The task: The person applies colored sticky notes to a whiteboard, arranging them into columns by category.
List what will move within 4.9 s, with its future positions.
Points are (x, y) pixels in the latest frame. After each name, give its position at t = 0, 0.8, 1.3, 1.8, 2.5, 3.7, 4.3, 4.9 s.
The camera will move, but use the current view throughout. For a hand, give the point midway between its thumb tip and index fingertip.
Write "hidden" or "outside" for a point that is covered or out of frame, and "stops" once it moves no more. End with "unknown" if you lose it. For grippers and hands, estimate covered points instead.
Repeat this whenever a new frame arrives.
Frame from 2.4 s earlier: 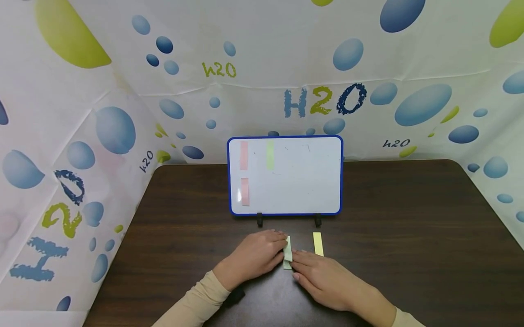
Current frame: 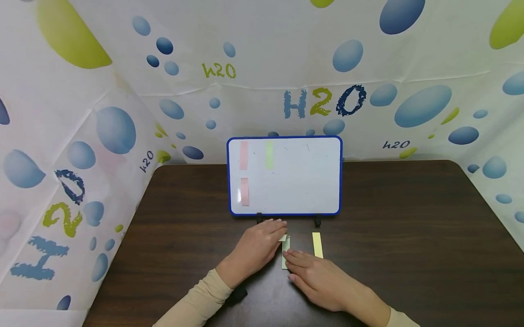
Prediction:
green sticky note: (284, 236) (281, 225) (276, 218) (273, 205) (269, 192) stops
left hand: (278, 234) (274, 222) (269, 213) (265, 201) (262, 190) stops

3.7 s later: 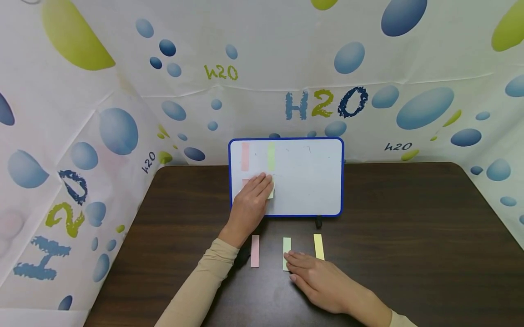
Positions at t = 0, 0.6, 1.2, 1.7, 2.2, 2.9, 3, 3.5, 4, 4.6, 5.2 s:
left hand: (265, 188) (265, 190) (265, 190) (265, 190) (265, 190) (265, 191) (266, 191) (265, 191) (266, 193) (268, 199) (268, 201)

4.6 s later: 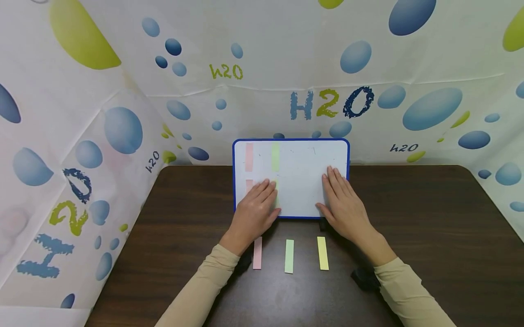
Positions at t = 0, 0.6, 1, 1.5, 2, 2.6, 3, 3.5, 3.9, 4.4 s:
left hand: (272, 199) (272, 202) (271, 202) (270, 201) (270, 201) (279, 205) (290, 217) (307, 240) (314, 251) (315, 255)

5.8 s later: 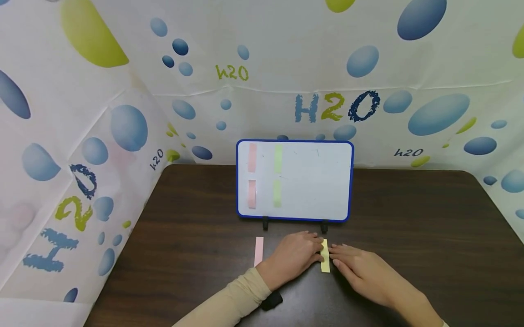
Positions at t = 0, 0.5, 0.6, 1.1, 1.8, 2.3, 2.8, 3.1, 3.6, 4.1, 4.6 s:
right hand: (323, 256) (323, 257) (322, 257) (323, 256) (320, 261) (318, 265) stops

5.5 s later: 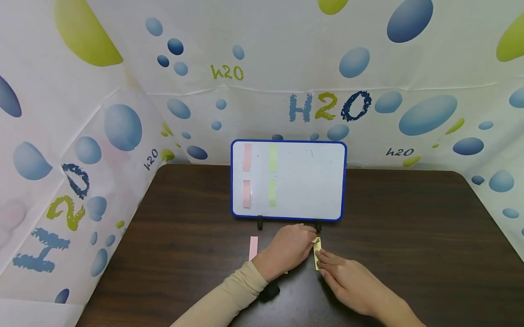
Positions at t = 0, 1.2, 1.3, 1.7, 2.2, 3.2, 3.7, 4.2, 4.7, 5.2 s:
yellow sticky note: (317, 240) (316, 229) (316, 226) (313, 215) (306, 201) (301, 173) (298, 164) (298, 157) stops
left hand: (309, 238) (309, 228) (308, 224) (304, 210) (299, 196) (294, 168) (291, 159) (289, 152) (292, 152) (293, 155)

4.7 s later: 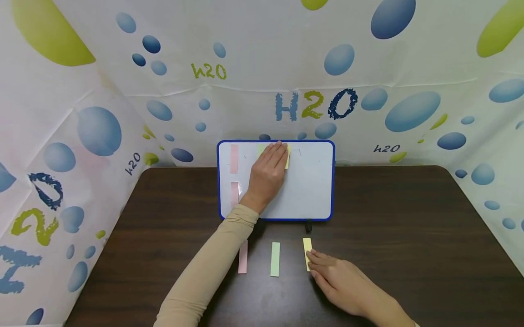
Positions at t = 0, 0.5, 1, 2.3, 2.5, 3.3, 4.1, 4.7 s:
left hand: (279, 152) (281, 155) (282, 157) (284, 160) (284, 159) (286, 161) (285, 168) (284, 171)

